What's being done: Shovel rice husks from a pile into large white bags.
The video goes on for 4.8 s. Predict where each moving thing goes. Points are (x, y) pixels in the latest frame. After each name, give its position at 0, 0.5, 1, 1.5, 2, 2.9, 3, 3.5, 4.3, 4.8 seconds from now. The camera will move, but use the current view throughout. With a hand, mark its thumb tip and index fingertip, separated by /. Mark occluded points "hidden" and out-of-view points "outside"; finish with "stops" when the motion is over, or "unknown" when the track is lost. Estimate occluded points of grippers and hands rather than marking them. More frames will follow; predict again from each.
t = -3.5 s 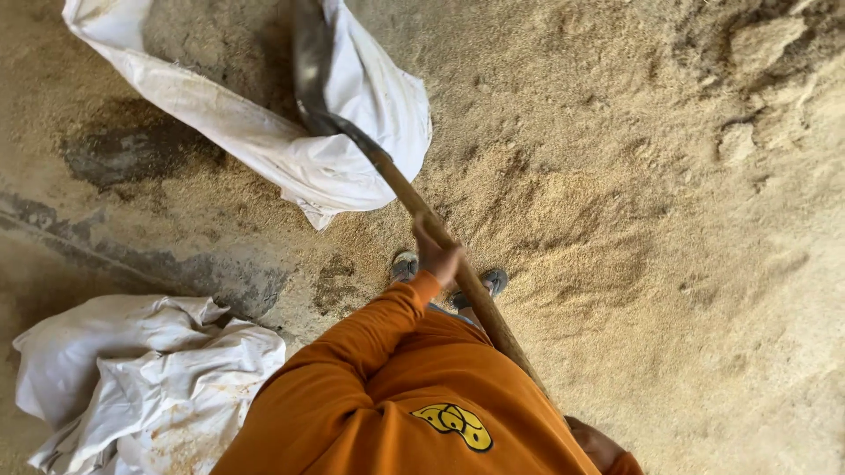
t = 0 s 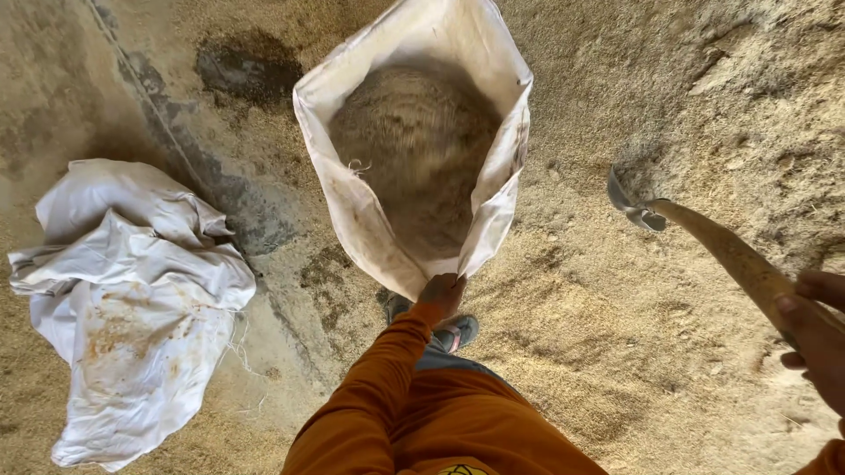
wooden-handled metal shovel: (706, 234) (680, 252) (676, 255) (678, 268) (617, 331) (580, 356) (604, 369) (657, 333) outside outside
large open white sack: (415, 148) (396, 149) (411, 159) (408, 134) (456, 188) (689, 229) stops
left hand: (466, 283)/(460, 282) (446, 287)/(445, 287) (446, 270)/(439, 283) (440, 242)/(429, 248) (443, 283)/(415, 254) (533, 339)/(515, 358) (554, 331)/(541, 355) (634, 360)/(617, 352) outside outside
right hand: (793, 303)/(817, 286) (712, 347)/(717, 324) (699, 346)/(712, 332) (683, 365)/(717, 344) (613, 458)/(598, 454) outside outside/(599, 472) outside outside outside

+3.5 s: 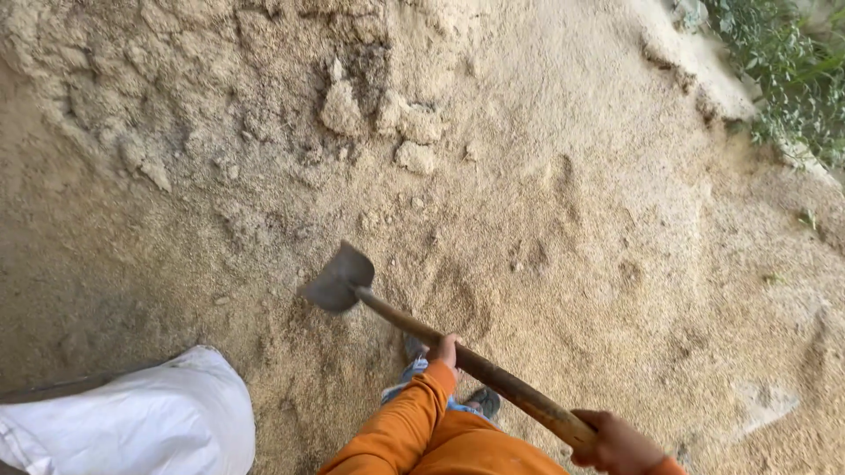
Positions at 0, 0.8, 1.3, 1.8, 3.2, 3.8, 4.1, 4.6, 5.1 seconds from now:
wooden-handled metal shovel: (422, 332) outside outside outside outside outside outside outside (396, 126)
left hand: (457, 334)/(451, 339) (485, 107)/(471, 89) (454, 51)/(446, 40) (452, 48)/(447, 40) outside outside outside outside/(430, 4) (260, 303)/(269, 314)
right hand: (573, 458)/(563, 429) (463, 158)/(477, 122) (431, 70)/(442, 48) (437, 98)/(456, 68) (463, 100)/(485, 52) (463, 90)/(469, 59) (454, 92)/(470, 52) (500, 195)/(510, 184) (483, 246)/(489, 229)

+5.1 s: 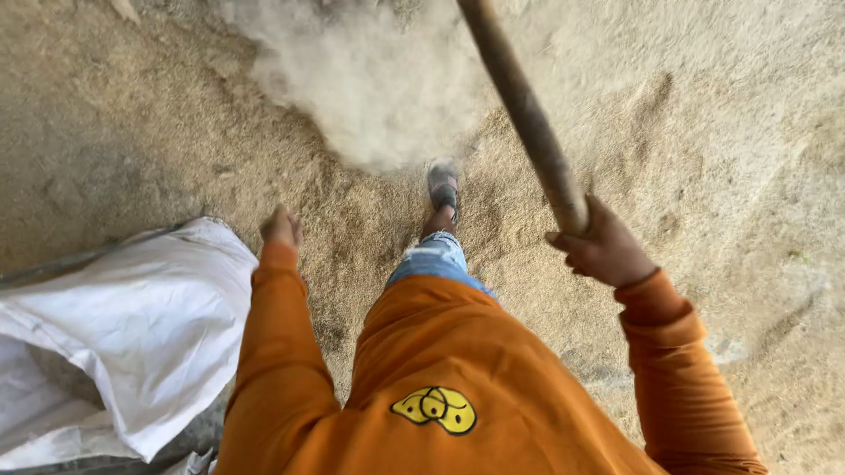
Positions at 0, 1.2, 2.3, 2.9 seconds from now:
wooden-handled metal shovel: (488, 40) (463, 16) (447, 116) (416, 53)
left hand: (281, 202)/(288, 217) (443, 152)/(428, 166) (485, 160)/(479, 171) (442, 60)/(438, 73)
right hand: (548, 238)/(562, 215) (466, 196)/(505, 183) unknown

